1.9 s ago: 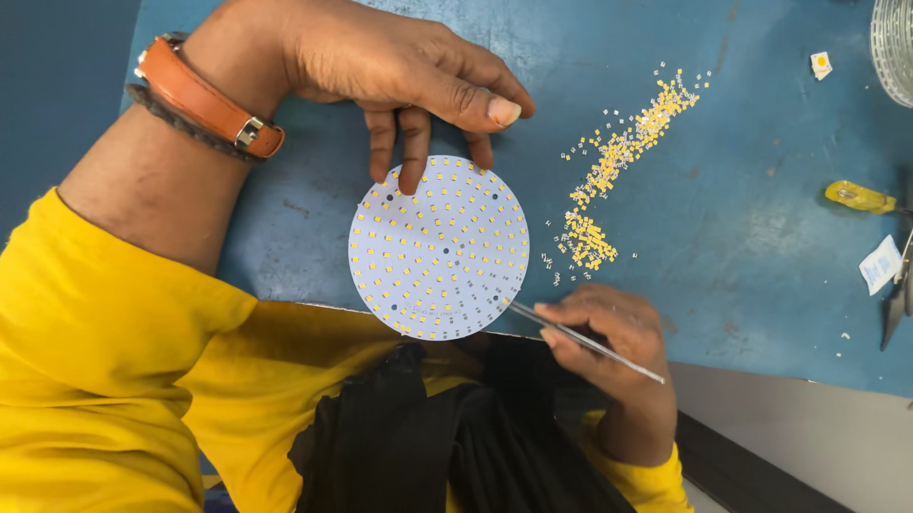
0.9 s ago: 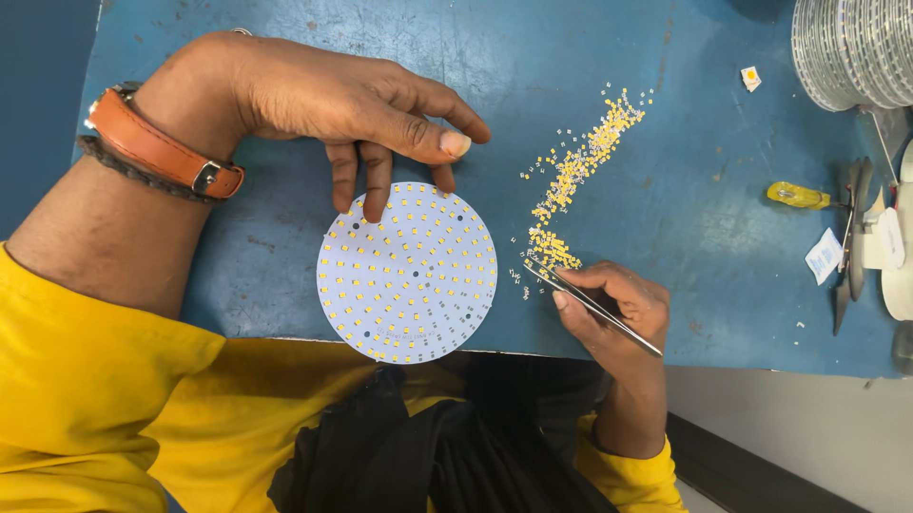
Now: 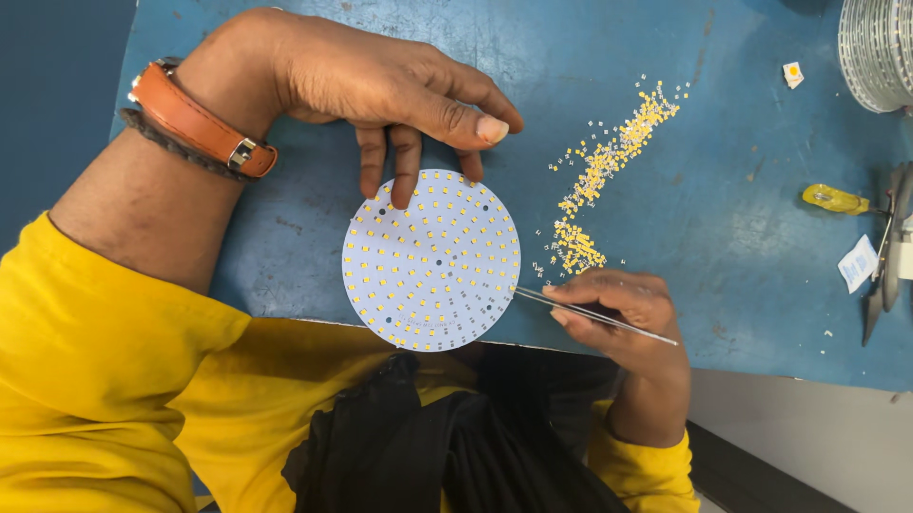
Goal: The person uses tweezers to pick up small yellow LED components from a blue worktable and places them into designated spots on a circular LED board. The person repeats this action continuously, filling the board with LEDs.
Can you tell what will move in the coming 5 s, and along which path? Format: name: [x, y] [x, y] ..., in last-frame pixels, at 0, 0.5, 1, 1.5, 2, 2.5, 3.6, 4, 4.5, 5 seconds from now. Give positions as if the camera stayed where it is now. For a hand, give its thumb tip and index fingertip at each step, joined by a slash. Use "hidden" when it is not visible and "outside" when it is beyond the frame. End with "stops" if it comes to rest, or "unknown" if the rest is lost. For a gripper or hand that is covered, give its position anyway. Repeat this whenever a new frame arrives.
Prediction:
metal tweezers: [593, 315] [627, 311] [621, 311] [612, 311] [615, 311] [582, 335] [625, 335] [621, 334] stops
right hand: [558, 318]/[559, 292] [582, 296]/[587, 276] [585, 298]/[595, 279] [573, 296]/[587, 271] [579, 295]/[590, 275] [543, 331]/[549, 308] [583, 315]/[595, 295] stops

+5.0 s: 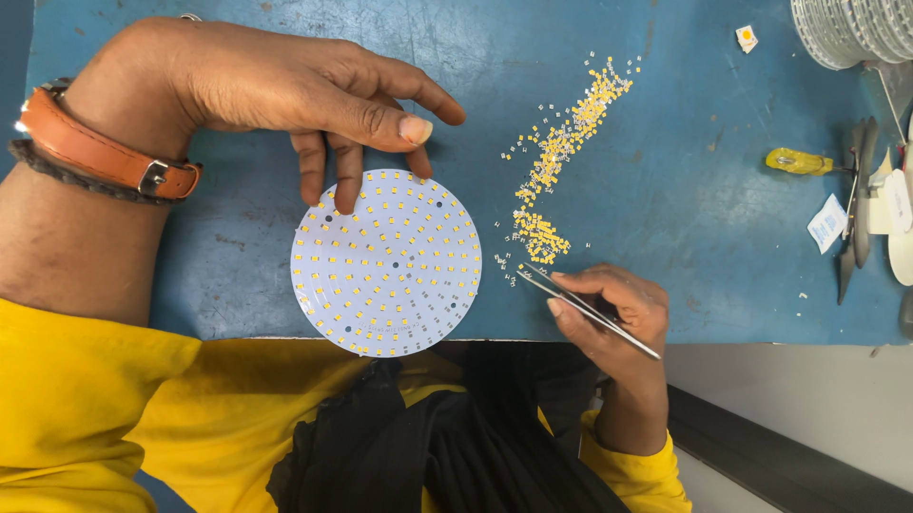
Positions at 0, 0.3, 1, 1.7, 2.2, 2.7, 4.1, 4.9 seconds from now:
metal tweezers: [589, 312] [591, 313] [532, 334] [626, 316] [615, 312] [613, 313] [584, 315] [577, 307]
right hand: [551, 297]/[564, 277] [553, 296]/[565, 278] [491, 325]/[494, 301] [590, 295]/[600, 284] [581, 297]/[590, 280] [577, 299]/[586, 282] [546, 297]/[557, 281] [539, 293]/[547, 273]

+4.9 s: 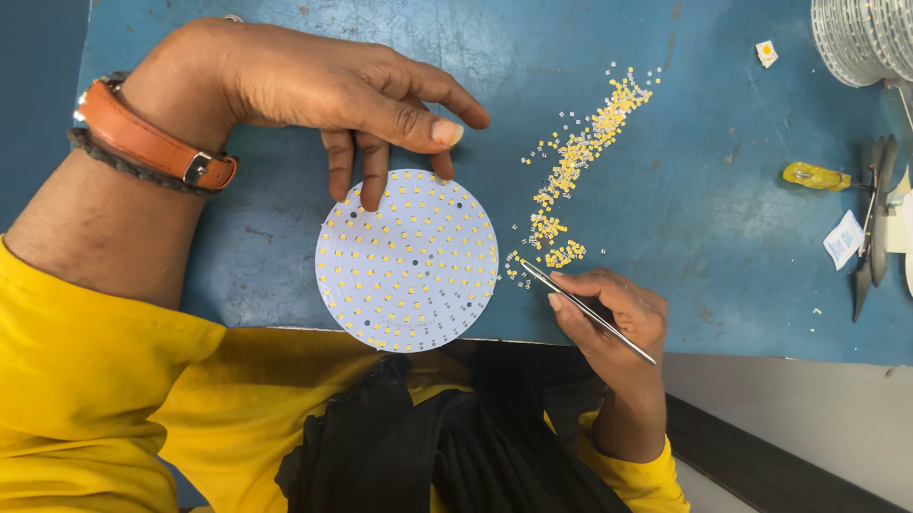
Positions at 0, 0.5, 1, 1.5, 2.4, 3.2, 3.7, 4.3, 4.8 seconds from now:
metal tweezers: [589, 312] [554, 341] [567, 301] [553, 338] [587, 330] [529, 371] [558, 353] [566, 335] [573, 335]
right hand: [552, 297]/[561, 277] [517, 334]/[522, 316] [527, 284]/[538, 266] [512, 321]/[520, 304] [549, 308]/[559, 288] [493, 340]/[505, 330] [523, 327]/[535, 311] [530, 315]/[545, 292] [536, 313]/[550, 293]

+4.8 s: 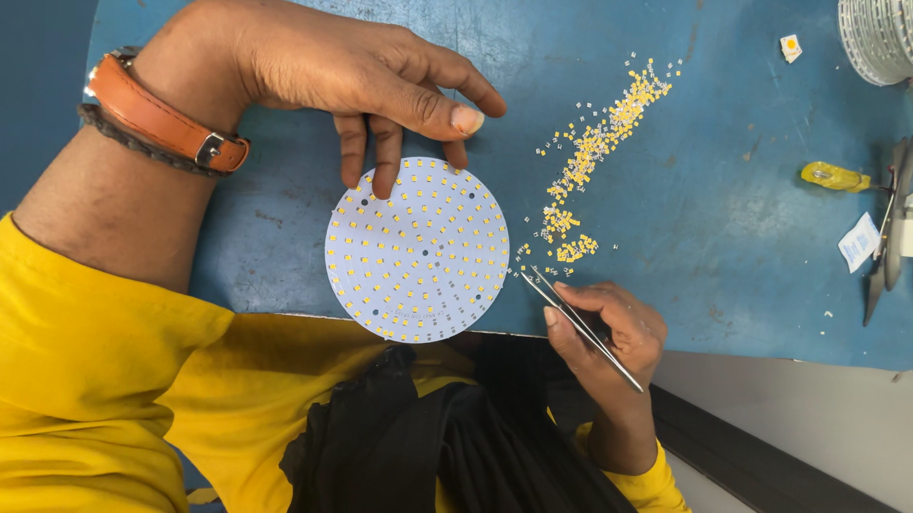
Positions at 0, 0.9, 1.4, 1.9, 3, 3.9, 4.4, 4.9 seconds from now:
metal tweezers: [583, 331] [582, 331] [588, 330] [593, 329] [560, 352] [535, 357] [600, 323] [579, 344]
right hand: [547, 307]/[562, 287] [547, 306]/[562, 288] [555, 301]/[567, 285] [557, 299]/[571, 284] [526, 322]/[538, 312] [496, 320]/[512, 306] [568, 292]/[584, 279] [547, 315]/[556, 307]

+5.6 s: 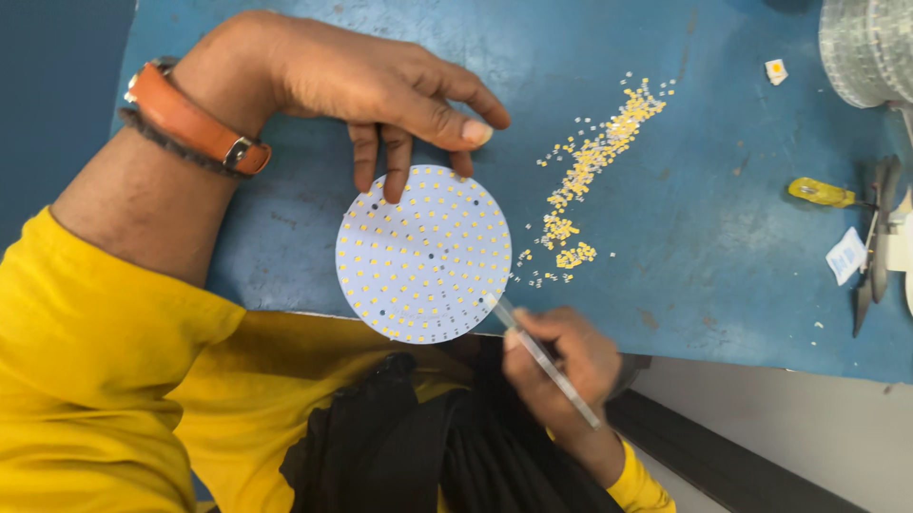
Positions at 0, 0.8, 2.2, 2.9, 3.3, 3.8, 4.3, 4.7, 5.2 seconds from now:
metal tweezers: [545, 362] [585, 326] [521, 381] [586, 319] [582, 323] [595, 330] [491, 373] [493, 370] [494, 364]
left hand: [478, 141]/[499, 119] [481, 146]/[499, 121] [488, 132]/[498, 114] [483, 144]/[501, 118] [469, 117]/[481, 105] [462, 73]/[481, 77] [461, 85]/[480, 81] [458, 76]/[461, 62] [465, 81]/[461, 56]
right hand: [512, 325]/[527, 313] [556, 301]/[566, 293] [494, 347]/[509, 339] [554, 291]/[570, 281] [548, 295]/[565, 280] [565, 298]/[576, 291] [461, 340]/[473, 331] [462, 338]/[478, 328] [462, 333]/[478, 324]

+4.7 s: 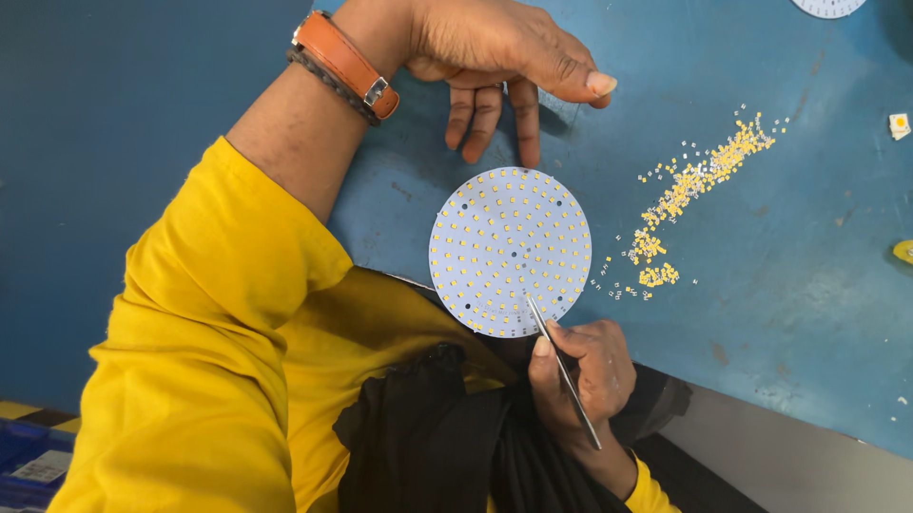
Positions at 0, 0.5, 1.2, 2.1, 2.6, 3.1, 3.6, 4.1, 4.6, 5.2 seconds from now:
metal tweezers: [564, 372] [565, 367] [585, 280] [572, 276] [571, 273] [580, 278] [574, 278] [571, 272] [645, 280] [842, 365]
left hand: [597, 91]/[576, 85] [602, 96]/[577, 80] [603, 126]/[595, 141] [636, 74]/[622, 70] [631, 79]/[628, 76] [625, 85]/[615, 81] [620, 92]/[611, 84] [620, 92]/[609, 86] [582, 160]/[606, 164] [610, 68]/[624, 34]
right hand: [537, 337]/[553, 331] [537, 333]/[554, 327] [551, 248]/[569, 240] [539, 251]/[562, 237] [537, 250]/[563, 233] [549, 250]/[569, 241] [543, 247]/[564, 238] [540, 244]/[560, 232] [623, 255]/[652, 241] [836, 335]/[849, 342]

